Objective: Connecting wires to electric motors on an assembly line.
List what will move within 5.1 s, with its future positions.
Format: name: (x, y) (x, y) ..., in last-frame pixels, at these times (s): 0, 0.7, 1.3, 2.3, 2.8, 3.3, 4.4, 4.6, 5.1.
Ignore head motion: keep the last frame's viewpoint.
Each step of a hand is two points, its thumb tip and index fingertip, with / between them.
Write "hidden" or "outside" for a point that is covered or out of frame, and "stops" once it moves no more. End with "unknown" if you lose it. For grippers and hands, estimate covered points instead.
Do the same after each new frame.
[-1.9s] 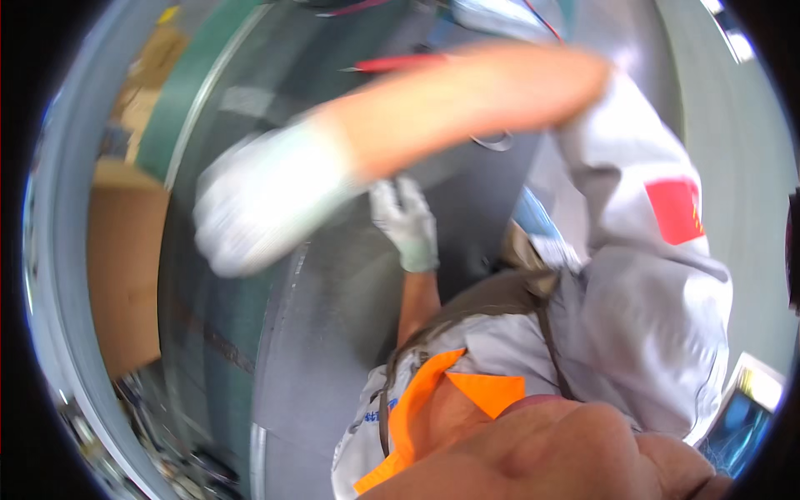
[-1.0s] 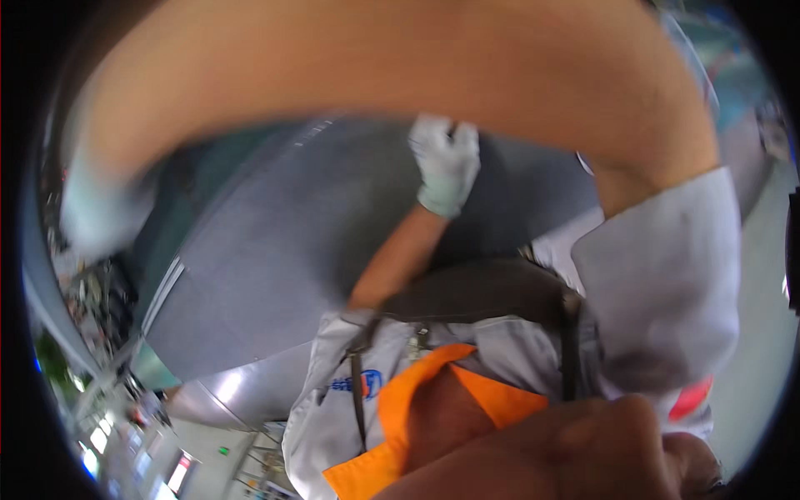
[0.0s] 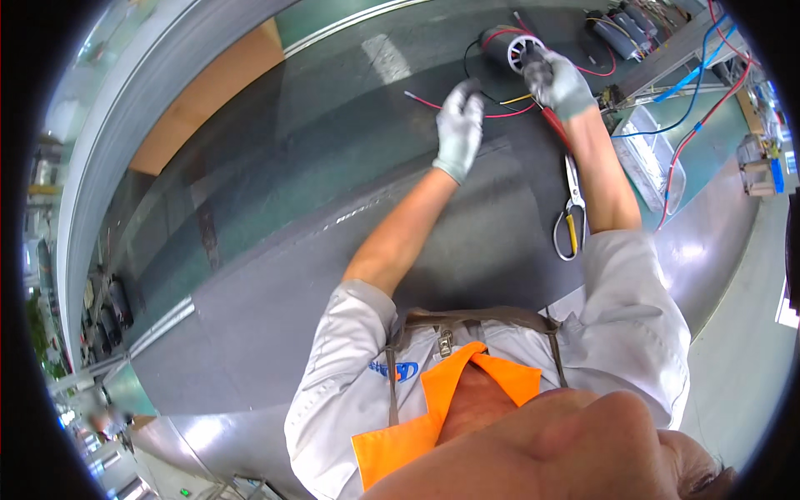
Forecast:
grey cylindrical motor with wires: (514, 49) (407, 239) (410, 260) (434, 301) (453, 302) (461, 303) (511, 329) (504, 323) (512, 325)
white zip tie: hidden hidden hidden hidden hidden (665, 202) (512, 312) (508, 287) (506, 314)
left hand: (481, 95)/(473, 81) (377, 232)/(349, 202) (406, 214)/(406, 191) (397, 263)/(403, 289) (434, 265)/(425, 275) (442, 266)/(432, 275) (505, 305)/(480, 320) (492, 312)/(469, 306) (493, 281)/(483, 305)
right hand: (529, 46)/(523, 45) (440, 272)/(427, 272) (438, 260)/(437, 248) (703, 188)/(696, 180) (659, 148)/(661, 150) (666, 209)/(662, 199) (525, 307)/(513, 297) (515, 296)/(504, 284) (560, 307)/(544, 297)

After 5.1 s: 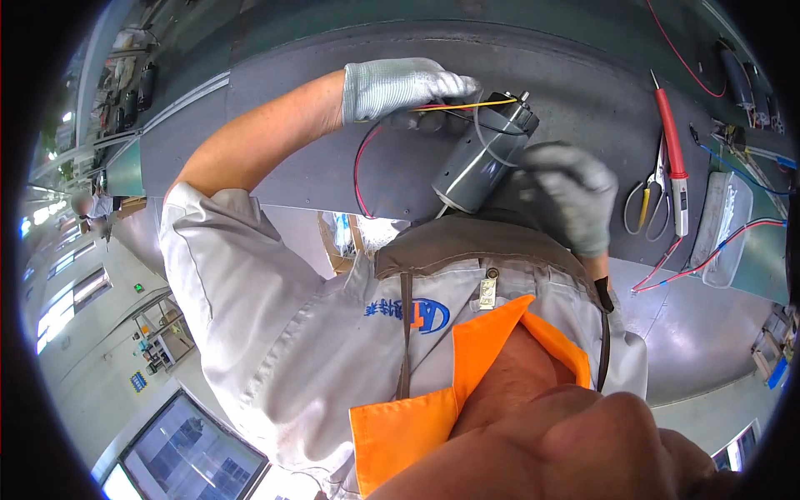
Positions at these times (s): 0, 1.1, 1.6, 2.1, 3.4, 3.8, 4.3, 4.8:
grey cylindrical motor with wires: (484, 156) (489, 161) (492, 166) (518, 168) (523, 171) (519, 175) (503, 178) (505, 175)
white zip tie: (482, 135) (514, 90) (531, 104) (552, 120) (539, 134) (551, 129) (553, 120) (576, 104)
left hand: (484, 81)/(465, 118) (500, 109)/(499, 108) (518, 111)/(520, 107) (523, 128)/(534, 106) (524, 139)/(534, 131) (525, 145)/(532, 137) (505, 157)/(520, 143) (530, 145)/(540, 131)
right hand: (549, 172)/(537, 146) (538, 109)/(533, 82) (544, 107)/(533, 79) (580, 130)/(576, 117) (545, 142)/(545, 125) (566, 125)/(562, 110) (538, 108)/(528, 103) (644, 215)/(664, 197)

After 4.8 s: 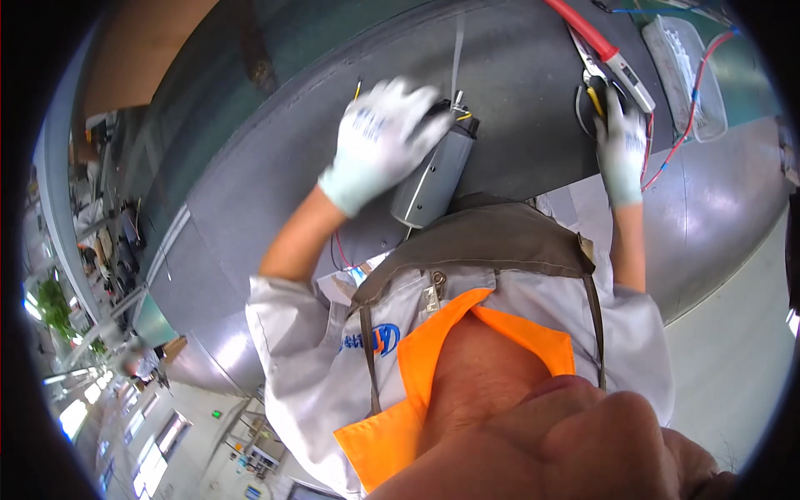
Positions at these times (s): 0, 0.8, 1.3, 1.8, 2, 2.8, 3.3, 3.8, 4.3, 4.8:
grey cylindrical motor with wires: (436, 167) (430, 172) (430, 172) (363, 16) (285, 9) stops
red and white test probe: (600, 45) (600, 45) (600, 45) (600, 45) (600, 45) (600, 45) (600, 45) (600, 45) (600, 45) (500, 15)
scissors with yellow grip: (592, 76) (499, 122) (552, 91) (565, 91) stops
black test clip on blue cable: (602, 6) (602, 6) (602, 6) (602, 6) (602, 6) (489, 124) (474, 115) (470, 116) (457, 106) (446, 123)
left hand: (442, 126)/(441, 107) (461, 33)/(469, 40) (338, 227)/(339, 198) (343, 22)/(322, 23) (311, 47)/(320, 43) (403, 108)/(428, 107) (416, 87)/(437, 81) (419, 91)/(444, 85) (424, 97)/(451, 86) (400, 115)/(433, 94)
right hand: (602, 115)/(609, 85) (518, 161)/(510, 105) (559, 115)/(558, 78) (396, 29)/(395, 25) (538, 11)/outside (491, 146)/(464, 98) (487, 131)/(458, 69) (478, 131)/(457, 70) (484, 124)/(468, 63) (551, 50)/(543, 19)

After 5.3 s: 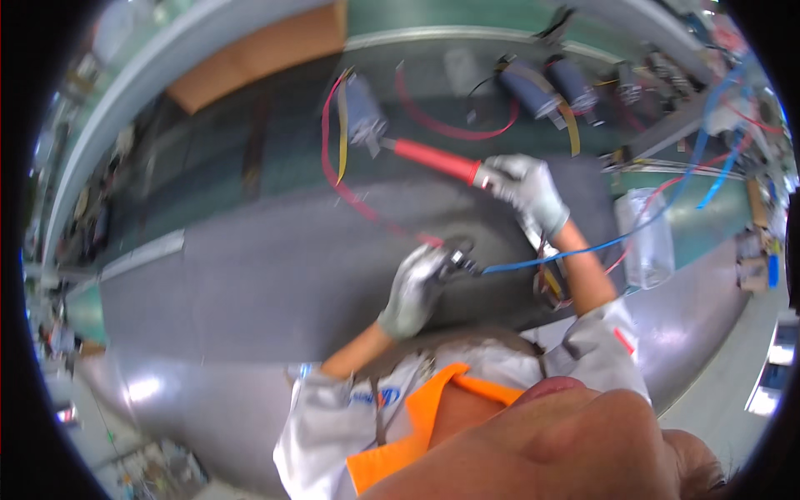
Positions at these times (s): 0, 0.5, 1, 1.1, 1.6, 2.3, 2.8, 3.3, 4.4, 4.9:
grey cylindrical motor with wires: (529, 87) (529, 87) (529, 87) (521, 85) (516, 127) (439, 277) (415, 280) (434, 279) (435, 287) (436, 287)
red and white test probe: (456, 166) (610, 204) stops
black test clip on blue cable: (465, 264) (467, 267) (521, 225) (531, 218) (572, 184) stops
left hand: (447, 266)/(460, 252) (442, 238)/(455, 248) (350, 240)/(330, 219) (419, 216)/(414, 187) (486, 163)/(486, 137) (412, 245)/(405, 255) (397, 222)/(382, 243) (421, 236)/(417, 233) (427, 236)/(428, 240) (438, 241)/(440, 236)
right hand: (503, 190)/(496, 167) (522, 292)/(513, 267) (544, 136)/(537, 111) (544, 121)/(523, 99) (510, 159)/(537, 138) (472, 257)/(449, 212) (477, 294)/(463, 265) (631, 194)/(631, 197) (457, 240)/(449, 219) (456, 223)/(446, 201)

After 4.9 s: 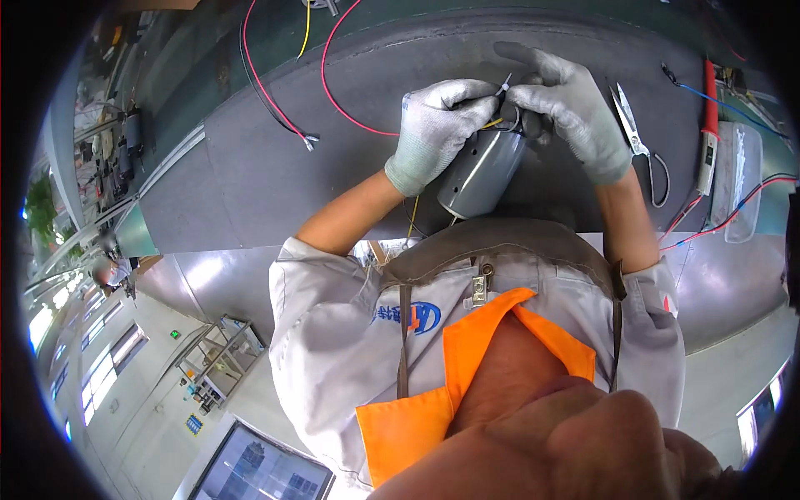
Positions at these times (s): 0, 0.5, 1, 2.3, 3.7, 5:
grey cylindrical motor with wires: (484, 166) (467, 161) (471, 162) (472, 162) outside outside
scissors with yellow grip: (638, 147) (638, 147) (638, 147) (638, 147) (550, 132) (622, 132)
white zip tie: (505, 86) (478, 80) (483, 85) (499, 113) (495, 58) hidden
left hand: (492, 102)/(495, 96) (458, 105)/(462, 100) (470, 101)/(473, 92) (464, 118)/(470, 104) (482, 41)/(504, 45) (413, 162)/(424, 151)
right hand: (517, 83)/(505, 51) (493, 78)/(473, 40) (500, 76)/(469, 42) (514, 74)/(503, 86) (559, 172)/(565, 113) (709, 93)/(703, 90)

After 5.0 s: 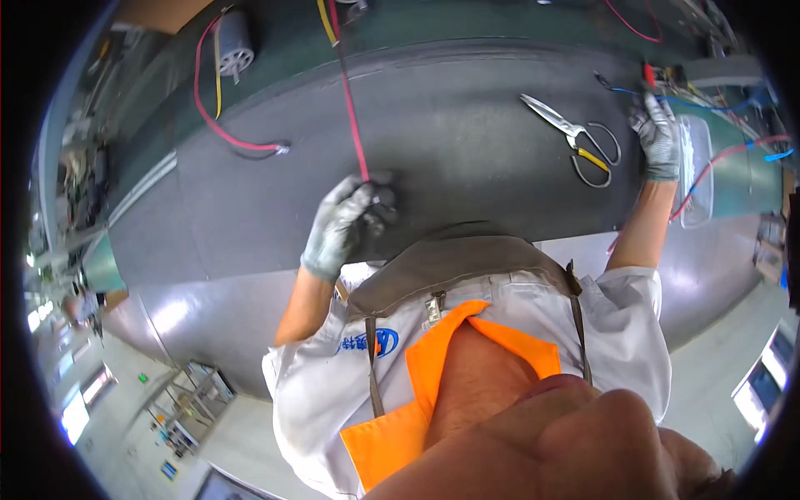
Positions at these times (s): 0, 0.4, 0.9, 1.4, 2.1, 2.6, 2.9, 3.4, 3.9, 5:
grey cylindrical motor with wires: hidden hidden hidden hidden outside outside outside outside (401, 140) (403, 171)
red and white test probe: (650, 82) (650, 82) (650, 82) (651, 115) (399, 24) (629, 85) (650, 109) stops
black test clip on blue cable: (602, 81) (458, 147) (457, 135) (439, 123) (410, 129) (444, 116) (522, 58) (628, 56) stops
left hand: (374, 183)/(384, 175) (416, 116)/(435, 110) (424, 111)/(444, 104) (408, 110)/(426, 104) (373, 118)/(394, 105) (400, 96)/(431, 91) (277, 137)/(265, 140) (418, 16)/(403, 0) (387, 94)/(399, 62) (367, 115)/(362, 149)
right hand: (646, 93)/(641, 92) (486, 158)/(468, 115) (482, 139)/(469, 91) (625, 127)/(647, 111) (423, 32)/(421, 19) (589, 141)/(598, 92) (576, 92)/(562, 81) outside (463, 186)/(465, 139) (715, 177)/(708, 166)

